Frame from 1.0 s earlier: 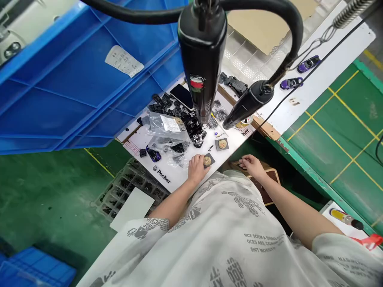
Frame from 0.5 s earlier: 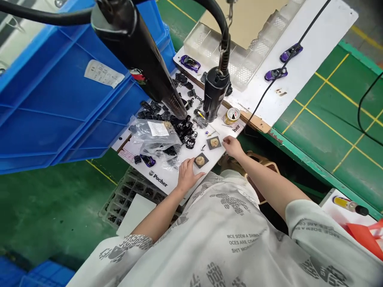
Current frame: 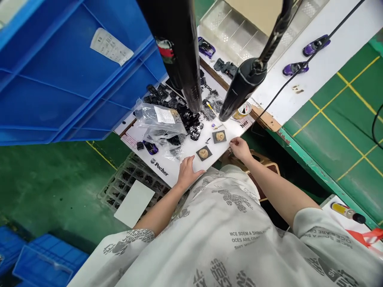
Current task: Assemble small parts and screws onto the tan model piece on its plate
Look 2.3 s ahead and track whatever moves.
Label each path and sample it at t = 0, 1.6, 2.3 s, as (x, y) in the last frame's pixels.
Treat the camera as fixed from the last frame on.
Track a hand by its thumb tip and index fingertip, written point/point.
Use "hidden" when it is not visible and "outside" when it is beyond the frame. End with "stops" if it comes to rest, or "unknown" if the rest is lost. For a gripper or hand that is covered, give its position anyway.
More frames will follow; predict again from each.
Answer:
black power cord: (375, 124) outside (369, 178)
left hand: (203, 169)/(195, 155) (348, 114)/(321, 121) (290, 165)/(292, 155)
right hand: (227, 140)/(229, 142) outside/(382, 128) (317, 166)/(302, 159)

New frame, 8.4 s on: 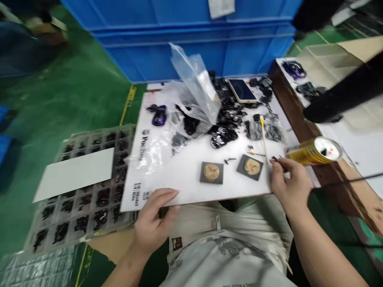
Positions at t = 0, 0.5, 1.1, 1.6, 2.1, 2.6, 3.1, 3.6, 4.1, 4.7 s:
small dark purple plastic part: (275, 159) (277, 160) hidden hidden (239, 168) (229, 169) (224, 163) (210, 168) (214, 169) hidden
left hand: (177, 203)/(179, 193) (223, 186)/(219, 151) (215, 185)/(213, 158) (215, 186)/(214, 158) (214, 190)/(210, 155) (214, 193)/(209, 155) (214, 192)/(208, 155) (213, 183)/(209, 165) (211, 181)/(211, 169) (210, 180)/(212, 168)
right hand: (274, 165)/(277, 161) (280, 165)/(276, 158) (287, 168)/(286, 155) (286, 168)/(289, 159) (237, 172)/(239, 163) (225, 171)/(228, 166) (219, 166)/(219, 161) (209, 172)/(208, 172) (217, 171)/(213, 170) (220, 181)/(209, 172)

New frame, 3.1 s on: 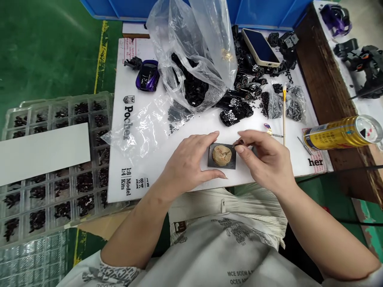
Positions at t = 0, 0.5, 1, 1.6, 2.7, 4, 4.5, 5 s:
small dark purple plastic part: (238, 143) (218, 150) (222, 151) hidden (221, 151) stops
left hand: (229, 179)/(224, 132) (225, 168)/(221, 146) (222, 165)/(222, 151) (221, 164)/(223, 149) (230, 179)/(222, 136) (212, 175)/(211, 129) (186, 164)/(207, 128) (202, 169)/(217, 135)
right hand: (237, 147)/(236, 141) (219, 154)/(219, 154) (229, 153)/(224, 152) (233, 165)/(223, 154) (250, 141)/(247, 140) (289, 164)/(288, 160) (283, 165)/(286, 163) (288, 151)/(295, 151)

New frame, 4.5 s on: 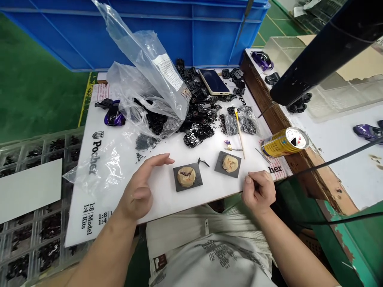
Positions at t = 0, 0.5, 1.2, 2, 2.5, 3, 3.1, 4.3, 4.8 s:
yellow drink can: (284, 143) (284, 143) (284, 143) (278, 116) (247, 89) (246, 83) stops
tan model piece on dark plate: (229, 164) (229, 164) (229, 164) (229, 164) (229, 164) (229, 164) (229, 164) (229, 163) (304, 129)
left hand: (130, 198)/(165, 156) (134, 203)/(170, 161) (145, 188)/(169, 162) (151, 191)/(174, 163) (154, 192)/(174, 164) (154, 191)/(175, 163) (155, 194)/(175, 163) (151, 202)/(172, 167) unknown
right hand: (245, 177)/(246, 175) (245, 164)/(252, 163) (247, 157)/(247, 155) (273, 111)/(296, 83) (243, 84)/(255, 68) (261, 77)/(259, 75) (271, 99)/(266, 103) (226, 176)/(232, 161) (305, 133)/(315, 125)

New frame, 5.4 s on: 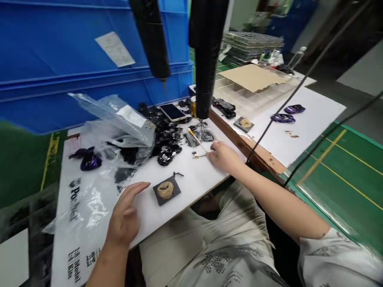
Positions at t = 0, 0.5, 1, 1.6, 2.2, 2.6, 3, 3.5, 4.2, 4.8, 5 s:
thin wooden brush with yellow neck: (199, 142) (210, 141) (193, 145) (198, 111) (235, 173) (246, 176) (261, 179) (254, 175) (238, 176) (220, 183) (212, 187)
thin metal screwdriver bit: (200, 156) (200, 156) (200, 156) (200, 156) (200, 156) (203, 154) hidden hidden (136, 181) (136, 184) (136, 184)
thin metal screwdriver bit: (222, 156) (222, 156) (222, 156) (222, 156) (222, 156) (222, 156) (223, 154) (195, 163) (137, 181) (137, 189) (137, 189)
left hand: (125, 208)/(146, 186) (118, 204)/(143, 182) (127, 204)/(146, 182) (121, 203)/(145, 182) (176, 263)/(187, 231) (202, 155)/(200, 156) (223, 156)/(220, 155) (225, 155)/(224, 157) (135, 183)/(139, 183) (192, 240)/(193, 243) (216, 247)/(221, 246)
right hand: (208, 152)/(211, 150) (215, 154)/(216, 156) (194, 157)/(198, 158) (198, 122)/(197, 121) (240, 192)/(234, 183) (252, 201)/(251, 195) (266, 204)/(267, 196) (256, 199)/(259, 192) (240, 202)/(244, 197) unknown

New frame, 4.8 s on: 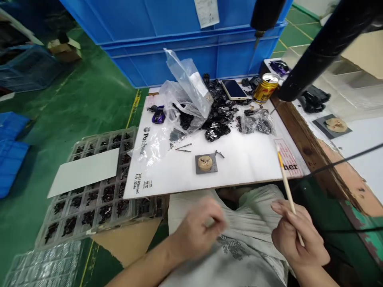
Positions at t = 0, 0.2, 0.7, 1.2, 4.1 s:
thin wooden brush with yellow neck: (271, 183) (261, 182) (274, 194) (272, 193) hidden
left hand: (222, 217)/(222, 221) (244, 240)/(247, 241) (251, 259)/(242, 256) (242, 254)/(233, 256) unknown

